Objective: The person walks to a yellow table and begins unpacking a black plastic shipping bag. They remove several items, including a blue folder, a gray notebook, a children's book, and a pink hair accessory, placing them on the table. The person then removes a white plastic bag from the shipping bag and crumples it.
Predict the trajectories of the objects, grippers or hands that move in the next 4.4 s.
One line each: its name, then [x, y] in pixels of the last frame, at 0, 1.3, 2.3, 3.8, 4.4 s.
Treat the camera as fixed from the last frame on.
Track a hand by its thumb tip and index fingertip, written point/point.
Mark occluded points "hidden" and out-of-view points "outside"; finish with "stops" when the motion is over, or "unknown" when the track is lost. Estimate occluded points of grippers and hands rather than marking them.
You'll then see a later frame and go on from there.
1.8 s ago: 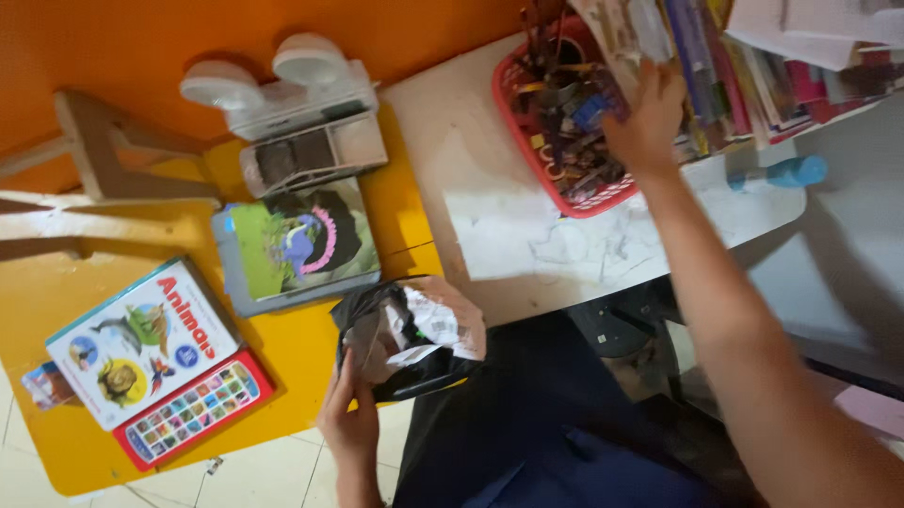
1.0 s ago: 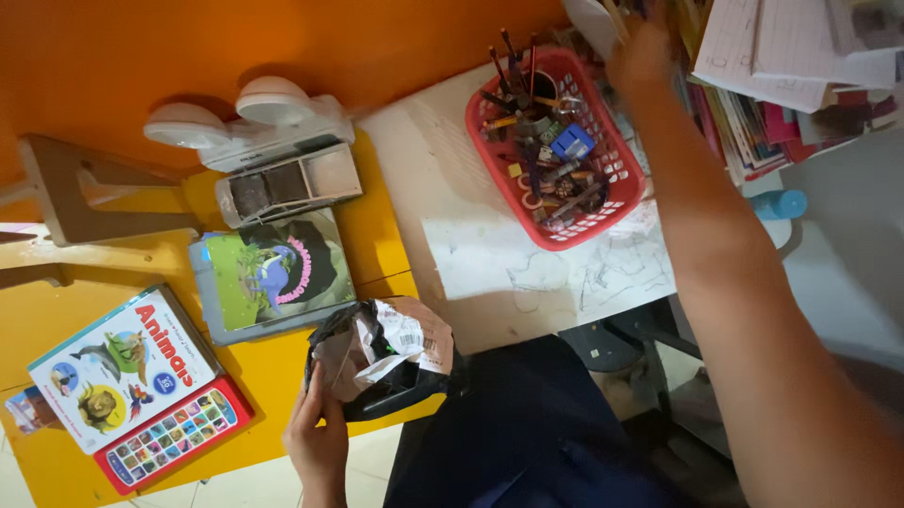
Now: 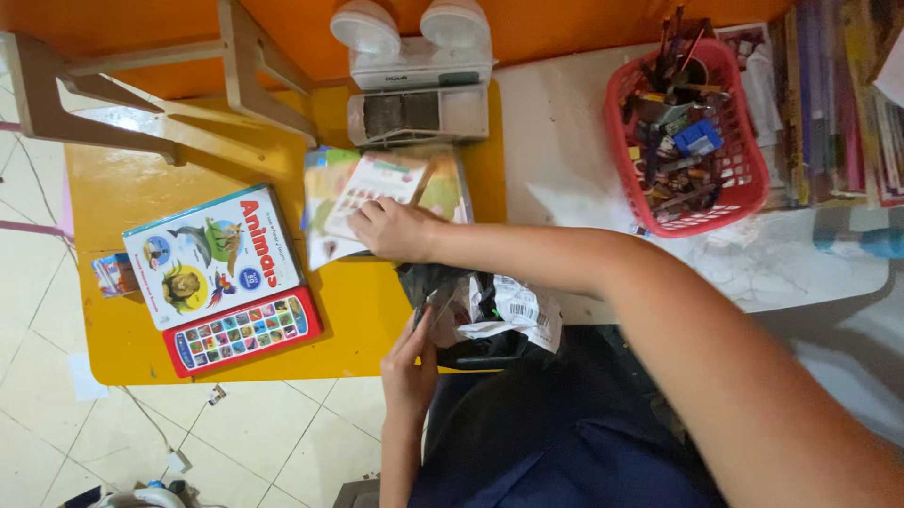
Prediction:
black plastic shipping bag: [477, 316] [462, 314] [486, 311] [486, 304] [418, 339]
red basket of stationery: [685, 138] [685, 138] [685, 138] [685, 138] [659, 153]
bunch of children's booklets: [381, 199] [381, 229] stops
printed leaflet with pink pictures: [756, 82] [775, 64] [378, 193] stops
left hand: [426, 339]/[429, 306] [411, 335]/[412, 306] [433, 334]/[435, 303] [430, 328]/[440, 305] [356, 372]/[355, 344]
right hand: [373, 240]/[362, 221] [745, 134]/[747, 102] [425, 206]/[401, 201] [582, 252]/[580, 253] [676, 238]/[686, 216]

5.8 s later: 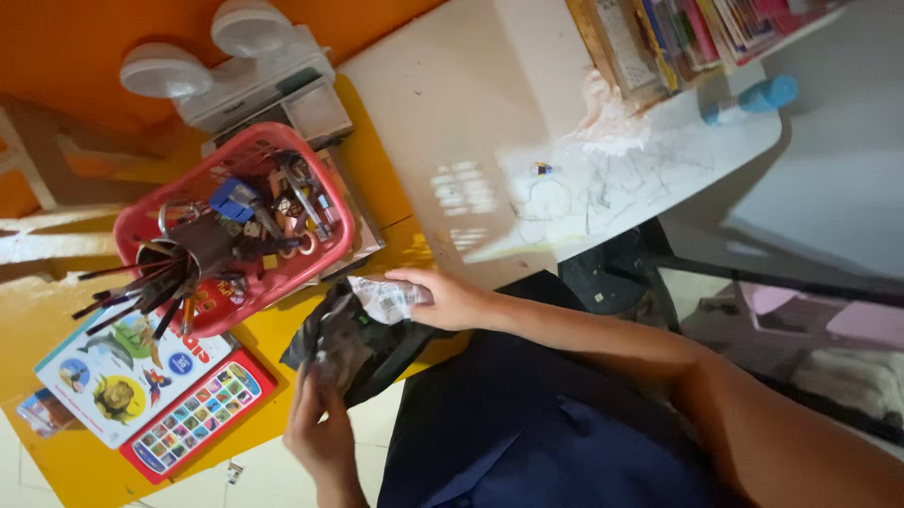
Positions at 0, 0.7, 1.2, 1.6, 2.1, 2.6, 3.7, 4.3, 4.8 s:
black plastic shipping bag: [360, 339] [542, 80] [568, 39] [565, 73] [548, 86] [538, 84] [582, 76] [526, 60] [510, 72]
small wrapper scrap: [542, 169] [542, 169] [542, 169] [550, 188] [524, 230] hidden hidden hidden hidden
left hand: [323, 383]/[312, 367] [488, 131]/[488, 82] [522, 89]/[515, 38] [567, 198]/[574, 170] [539, 218]/[531, 203] [560, 97]/[554, 97] [538, 130]/[534, 110] [504, 80]/[507, 45] [474, 103]/[470, 73]
right hand: [407, 312]/[385, 276] [589, 63]/[587, 19] [592, 42]/outside [643, 42]/[651, 5] [565, 73]/[563, 56] [566, 72]/[564, 52] [614, 24]/[618, 16] [583, 71]/outside [515, 214]/[512, 212]

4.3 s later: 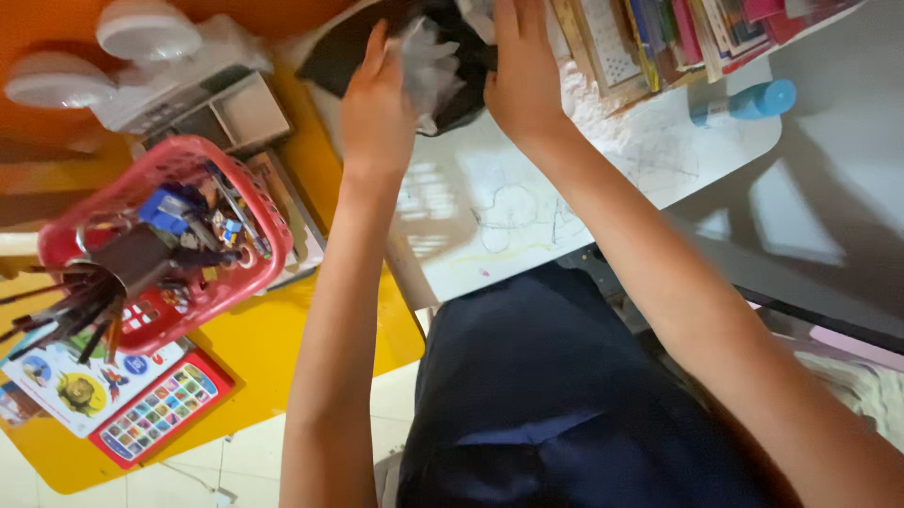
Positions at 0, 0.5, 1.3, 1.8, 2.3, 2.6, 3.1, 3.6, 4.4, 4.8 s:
black plastic shipping bag: [424, 63] [401, 80] [391, 90] [405, 89] [413, 92] [413, 88] [433, 101] [454, 141] [449, 172] [417, 149]
blue powder bottle: [746, 104] [746, 104] [746, 104] [746, 104] [746, 104] [749, 93] [550, 153] [428, 182] [333, 108] [336, 181]
left hand: [397, 88]/[397, 49] [362, 115]/[355, 81] [349, 149]/[349, 111] [358, 156]/[358, 121] [367, 149]/[365, 101] [364, 149]/[360, 99] [431, 188]/[406, 134] [450, 197]/[430, 175] [417, 174]/[414, 152] [402, 174]/[401, 170]
right hand: [499, 72]/outside [425, 228]/[422, 226] [396, 242]/[392, 239] [395, 146]/[387, 130] [732, 96]/[809, 61] [748, 96]/[786, 72] [530, 181]/[569, 121] [420, 213]/[441, 155] [324, 94]/[374, 65] [363, 85]/[377, 133]

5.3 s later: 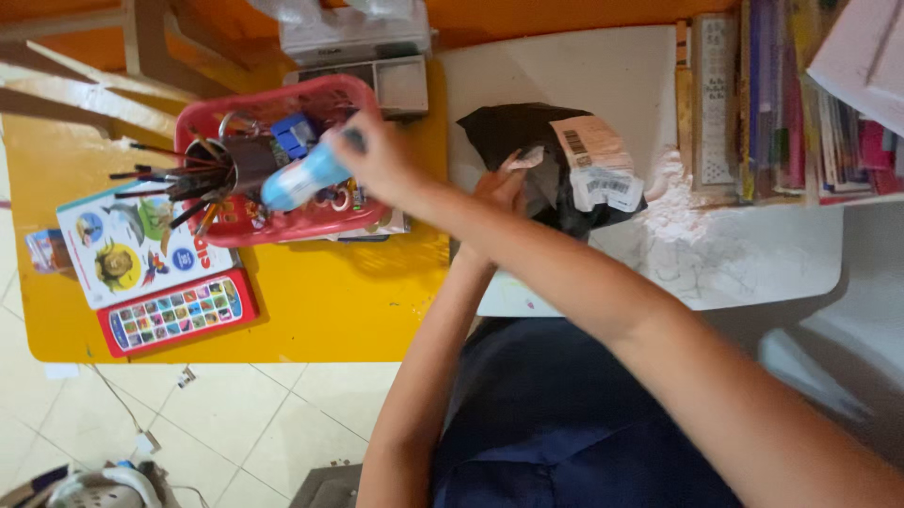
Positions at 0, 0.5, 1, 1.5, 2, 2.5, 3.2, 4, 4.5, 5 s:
black plastic shipping bag: [554, 169] [562, 170] [567, 161] [562, 155] [567, 154] [565, 156] [589, 149] [586, 152] [584, 152] [561, 153]
blue powder bottle: [311, 172] [265, 201] stops
left hand: [518, 195]/[520, 169] [521, 184]/[531, 140] [525, 175]/[526, 128] [515, 175]/[518, 128] [520, 174]/[523, 125] [519, 175]/[521, 124] [544, 169]/[542, 118] [538, 172]/[538, 119] [537, 169]/[540, 117] [530, 175]/[529, 127]
right hand: [327, 136]/[340, 128] [641, 210]/[654, 189] [637, 176]/[659, 145] [663, 219]/[678, 191] [643, 219]/[678, 204] [651, 226]/[667, 198] [602, 210]/[620, 178] [630, 193]/[625, 190] [650, 167]/[651, 190] [610, 143]/[606, 136]

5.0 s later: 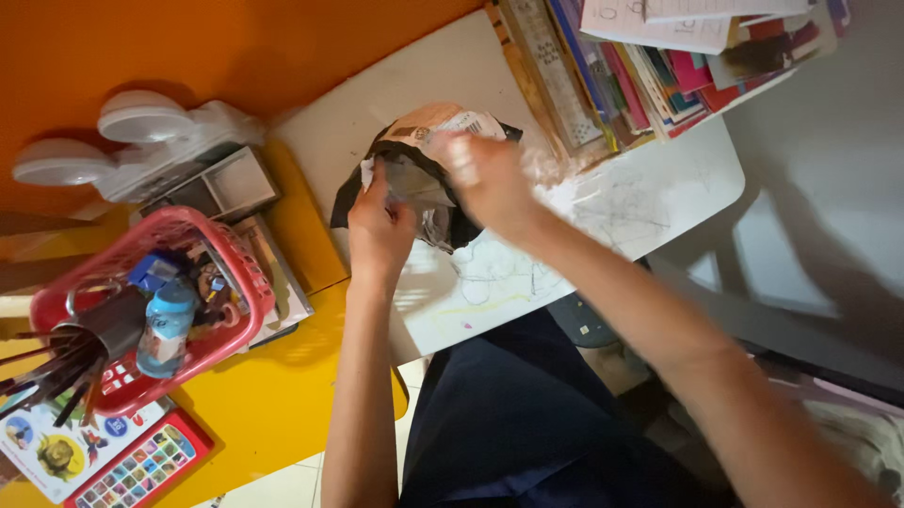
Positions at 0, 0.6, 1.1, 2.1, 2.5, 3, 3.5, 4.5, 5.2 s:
left hand: [400, 205]/[379, 160] [382, 205]/[369, 159] [381, 206]/[365, 161] [379, 209]/[358, 160] [378, 209]/[361, 160] [378, 211]/[360, 161] stops
right hand: [447, 154]/[443, 147] [399, 201]/[393, 185] [403, 196]/[380, 174] [581, 207]/[584, 184] [538, 225]/[563, 192] [553, 195]/[572, 163] [523, 178]/[522, 153] [544, 227]/[555, 192] [543, 193]/[557, 184]

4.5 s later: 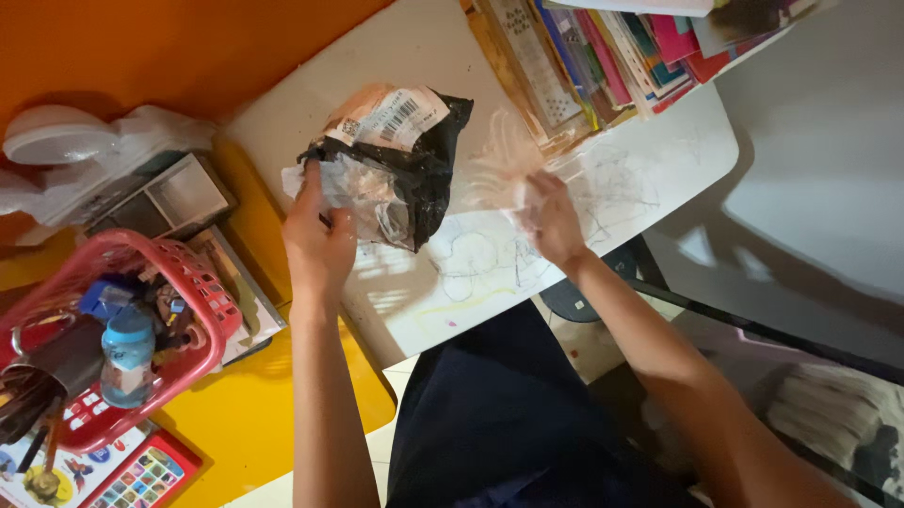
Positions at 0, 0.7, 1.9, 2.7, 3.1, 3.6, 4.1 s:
black plastic shipping bag: [384, 165] [387, 165] [391, 165] [384, 171] [383, 168] [378, 152] [375, 122]
left hand: [338, 210]/[312, 158] [338, 213]/[315, 162] [342, 214]/[317, 164] [339, 211]/[312, 161] [333, 222]/[318, 172] [337, 211]/[318, 170] [331, 191]/[315, 147]
right hand: [521, 212]/[530, 175] [516, 177]/[530, 166] [502, 172]/[501, 172] [461, 176]/[479, 182] [322, 179]/[344, 180] [343, 198]/[326, 160] [364, 182]/[341, 142]

